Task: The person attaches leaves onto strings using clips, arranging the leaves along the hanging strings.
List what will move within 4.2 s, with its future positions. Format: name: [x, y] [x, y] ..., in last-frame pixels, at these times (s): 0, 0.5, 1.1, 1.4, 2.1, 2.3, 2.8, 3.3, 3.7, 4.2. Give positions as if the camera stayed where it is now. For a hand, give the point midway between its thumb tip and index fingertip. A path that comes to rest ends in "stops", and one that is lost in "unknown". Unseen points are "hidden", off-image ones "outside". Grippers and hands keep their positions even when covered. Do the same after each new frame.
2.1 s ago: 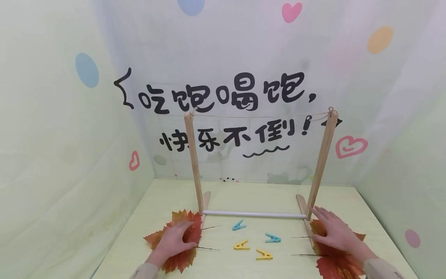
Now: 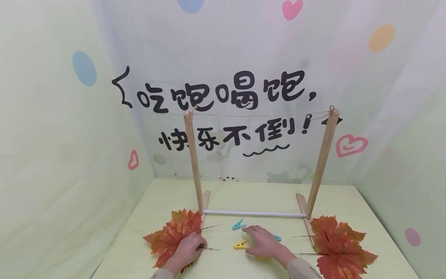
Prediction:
large red-orange leaf: [169, 240] [169, 240] [168, 242] [168, 244] [174, 245] [175, 242] [182, 232] [191, 226] [203, 217] [214, 191]
yellow clothespin: [241, 246] [241, 246] [241, 245] [241, 246] [245, 240] [246, 236] [250, 224] [253, 209] [254, 196] [253, 185]
left hand: [198, 247] [199, 245] [197, 240] [195, 236] [187, 220] [187, 215] [191, 207] [198, 201] [206, 190] [208, 165]
right hand: [237, 239] [237, 241] [238, 244] [238, 246] [242, 238] [243, 233] [245, 222] [249, 207] [251, 194] [251, 183]

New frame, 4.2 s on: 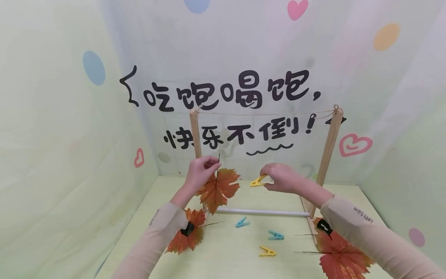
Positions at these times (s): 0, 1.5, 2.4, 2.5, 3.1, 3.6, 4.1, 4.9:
large red-orange leaf: [218, 188] [224, 159] [220, 160] [220, 160] stops
yellow clothespin: [257, 182] [247, 140] [226, 117] [227, 114] [225, 110] [222, 111] stops
left hand: [213, 163] [211, 130] stops
right hand: [255, 181] [244, 139] [224, 115] [224, 112] [224, 107] [221, 107] stops

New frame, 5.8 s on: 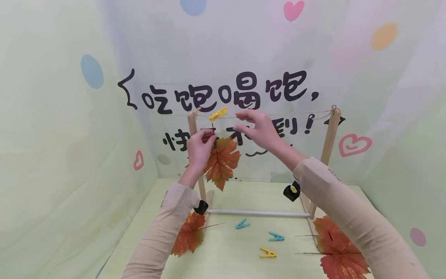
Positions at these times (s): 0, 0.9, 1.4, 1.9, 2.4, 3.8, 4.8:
large red-orange leaf: [221, 160] [213, 155] stops
small red-orange leaf: [188, 234] [188, 234] [188, 234] [188, 234] [188, 234] [179, 228] [197, 228]
left hand: [208, 133] [205, 152] [204, 182] [200, 207] [201, 220] [205, 227] [205, 224]
right hand: [227, 122] [242, 155] [248, 182] [247, 200] [245, 214] [240, 221] [238, 224]

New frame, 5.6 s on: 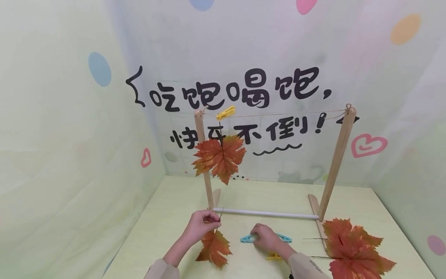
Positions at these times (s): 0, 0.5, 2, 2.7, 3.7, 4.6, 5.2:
small red-orange leaf: [214, 247] [222, 233] [243, 202] [247, 181] [253, 168] [253, 164] [251, 162]
blue clothespin: [248, 239] [250, 237] [277, 183] [282, 157] [279, 138] [264, 120] [262, 111]
left hand: [213, 222] [217, 211] [235, 181] [239, 158] [244, 139] [244, 133] [243, 133]
right hand: [244, 237] [247, 235] [274, 183] [281, 156] [278, 139] [262, 119] [259, 111]

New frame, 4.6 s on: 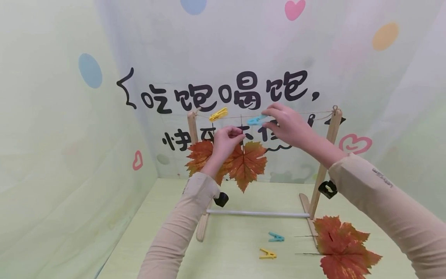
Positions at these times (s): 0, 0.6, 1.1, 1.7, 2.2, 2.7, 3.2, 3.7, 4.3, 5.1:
blue clothespin: [256, 121] [254, 113] [250, 112] [248, 115] stops
left hand: [236, 134] [236, 134] [236, 134] [237, 133] [237, 133] [236, 134] [234, 134] [233, 139] [240, 151] [254, 176]
right hand: [254, 120] [251, 112] [249, 110] [246, 112] [246, 111] [247, 111] [257, 112] [269, 124] [282, 150] [297, 179]

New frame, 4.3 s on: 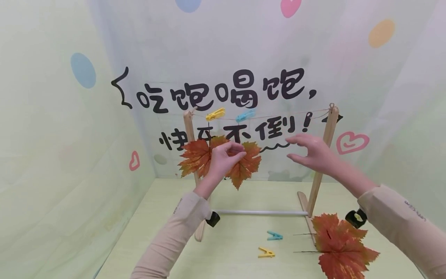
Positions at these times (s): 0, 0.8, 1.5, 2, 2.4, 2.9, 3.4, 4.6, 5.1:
large red-orange leaf: [346, 256] [346, 256] [346, 256] [346, 256] [346, 256] [346, 256] [342, 257] [330, 258] [319, 255]
left hand: [237, 151] [252, 176] [266, 193] [277, 206] [291, 221] [302, 236] [302, 249] [293, 240] [290, 231]
right hand: [279, 149] [294, 178] [305, 198] [309, 203] [308, 206] [309, 208] [306, 212] [291, 216] [292, 208]

